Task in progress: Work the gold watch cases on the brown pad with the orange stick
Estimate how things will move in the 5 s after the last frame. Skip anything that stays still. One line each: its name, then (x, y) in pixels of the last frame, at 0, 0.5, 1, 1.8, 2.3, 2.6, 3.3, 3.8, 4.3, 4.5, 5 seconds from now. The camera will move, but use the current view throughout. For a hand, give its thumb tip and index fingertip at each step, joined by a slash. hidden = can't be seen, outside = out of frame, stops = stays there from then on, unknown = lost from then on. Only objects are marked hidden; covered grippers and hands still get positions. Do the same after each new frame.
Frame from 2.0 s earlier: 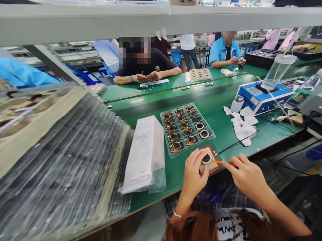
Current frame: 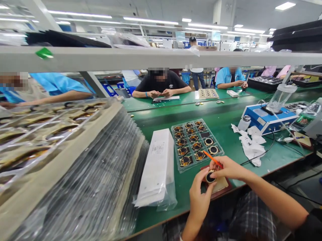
orange stick: (212, 158) (204, 156) (205, 126) (203, 129) (204, 129) (207, 120) (231, 171) (239, 166) (236, 168) (231, 171) (220, 181)
gold watch case: (210, 177) (205, 173) (205, 133) stops
gold watch case: (202, 128) (202, 128) (202, 128) (202, 128) (204, 140) (205, 150) (210, 181) (205, 179) (206, 178) (204, 178) (205, 173)
right hand: (209, 177)/(211, 171) (204, 174)/(204, 167) (204, 131)/(205, 131) (202, 130)/(201, 129) (205, 129)/(203, 131) (203, 125)/(205, 125) (212, 173)/(208, 174) (219, 168)/(215, 172) (216, 168)/(214, 175) (213, 173)/(209, 175) (206, 178)/(206, 180)

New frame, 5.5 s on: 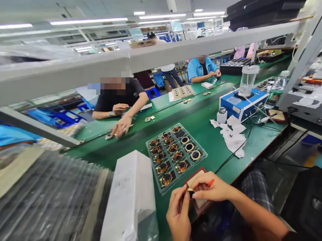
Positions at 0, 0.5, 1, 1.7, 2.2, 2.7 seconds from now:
orange stick: (210, 183) (208, 177) (205, 174) (211, 185) (208, 187) (209, 180)
gold watch case: (190, 191) (191, 203) (192, 198) (203, 182) (202, 185) (200, 185)
left hand: (188, 195)/(187, 188) (188, 201)/(186, 196) (194, 209)/(191, 197) (180, 202)/(177, 196) (181, 200)/(178, 194) (183, 199)/(180, 192)
right hand: (192, 202)/(191, 196) (195, 215)/(191, 199) (196, 197)/(188, 189) (204, 190)/(199, 181) (202, 192)/(197, 183) (202, 195)/(196, 182)

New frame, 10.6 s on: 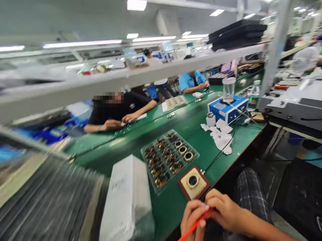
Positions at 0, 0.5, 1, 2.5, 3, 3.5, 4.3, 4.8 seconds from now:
orange stick: (195, 225) (213, 171) (214, 173) (211, 178) hidden hidden (169, 138) (171, 171)
gold watch case: (193, 181) (193, 181) (193, 180) (196, 183) hidden hidden hidden (170, 141)
right hand: (207, 219)/(205, 216) (225, 172)/(213, 172) (225, 170)/(214, 171) (211, 184)/(213, 182) unknown

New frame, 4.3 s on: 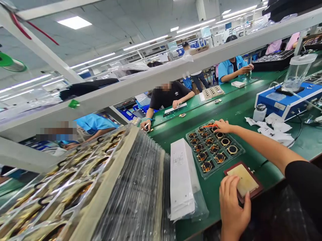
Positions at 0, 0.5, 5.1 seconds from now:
orange stick: (210, 126) (216, 158) hidden
left hand: (243, 195)/(241, 180) (245, 193)/(242, 179) (239, 162)/(233, 147)
right hand: (214, 131)/(215, 127) (224, 153)/(217, 156) unknown

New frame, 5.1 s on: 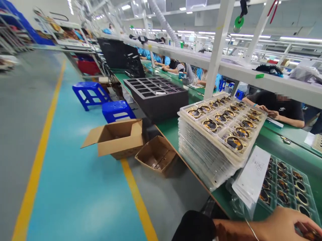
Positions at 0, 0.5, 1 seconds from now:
gold watch case: hidden (302, 232) outside
left hand: outside outside/(321, 233) outside

